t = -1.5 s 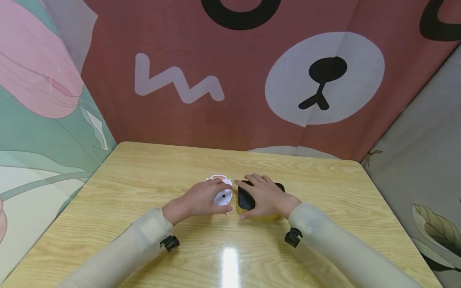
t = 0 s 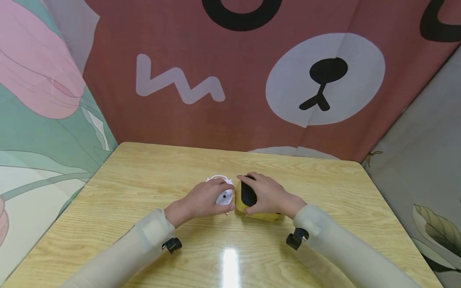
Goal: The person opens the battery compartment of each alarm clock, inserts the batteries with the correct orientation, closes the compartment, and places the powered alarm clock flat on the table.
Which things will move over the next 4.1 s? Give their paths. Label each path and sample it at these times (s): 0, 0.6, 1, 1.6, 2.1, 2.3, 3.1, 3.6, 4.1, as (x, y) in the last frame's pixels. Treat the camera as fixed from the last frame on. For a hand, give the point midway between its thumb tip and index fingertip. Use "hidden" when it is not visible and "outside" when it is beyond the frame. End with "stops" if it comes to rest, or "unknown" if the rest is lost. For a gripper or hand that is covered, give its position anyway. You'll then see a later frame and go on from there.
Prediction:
yellow rectangular alarm clock: (258, 198) (258, 195) (258, 193) (263, 193) (272, 194) (275, 194) stops
left hand: (236, 199) (238, 197) (240, 197) (241, 198) (244, 199) (245, 199) (255, 201) (256, 203) (257, 204)
right hand: (242, 193) (247, 186) (250, 183) (260, 184) (271, 184) (274, 184) (279, 184) stops

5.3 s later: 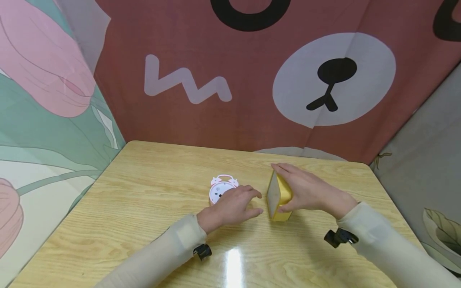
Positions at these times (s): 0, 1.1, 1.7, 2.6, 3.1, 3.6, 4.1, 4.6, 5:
yellow rectangular alarm clock: (281, 195) (283, 194) (290, 195) (293, 199) (296, 202) (297, 205) (300, 206) stops
right hand: (277, 186) (284, 184) (296, 186) (306, 195) (310, 200) (311, 203) (314, 206) stops

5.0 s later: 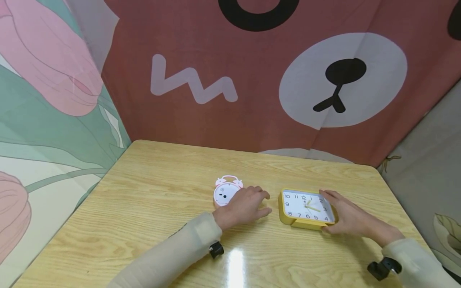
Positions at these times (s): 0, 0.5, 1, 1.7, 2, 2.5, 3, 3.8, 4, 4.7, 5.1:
left hand: (272, 204) (273, 205) (276, 205) (282, 208) (281, 206) (280, 204) (277, 202) (265, 199) (261, 198) (247, 195) (243, 197)
right hand: (321, 210) (322, 211) (322, 211) (319, 212) (317, 211) (317, 206) (311, 202) (295, 206) (291, 206) (275, 207) (267, 207)

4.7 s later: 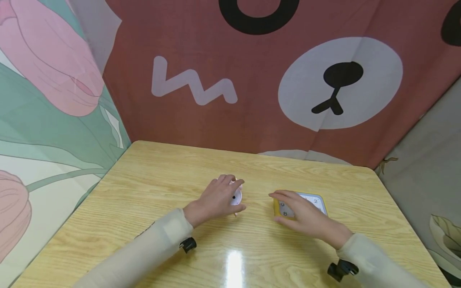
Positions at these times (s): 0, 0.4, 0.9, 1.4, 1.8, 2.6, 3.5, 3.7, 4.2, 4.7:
left hand: (246, 195) (242, 197) (241, 199) (241, 200) (242, 200) (244, 194) (242, 195) (240, 194) (233, 195) (232, 193)
right hand: (274, 207) (266, 207) (261, 208) (259, 208) (257, 208) unknown

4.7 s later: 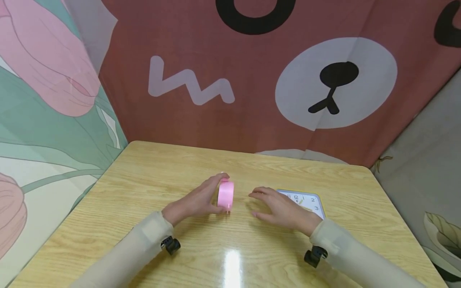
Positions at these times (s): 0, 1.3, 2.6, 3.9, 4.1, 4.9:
pink twin-bell alarm clock: (225, 195) (226, 196) (232, 196) (237, 203) stops
left hand: (230, 193) (237, 194) (239, 196) (241, 205) (241, 204) (232, 201)

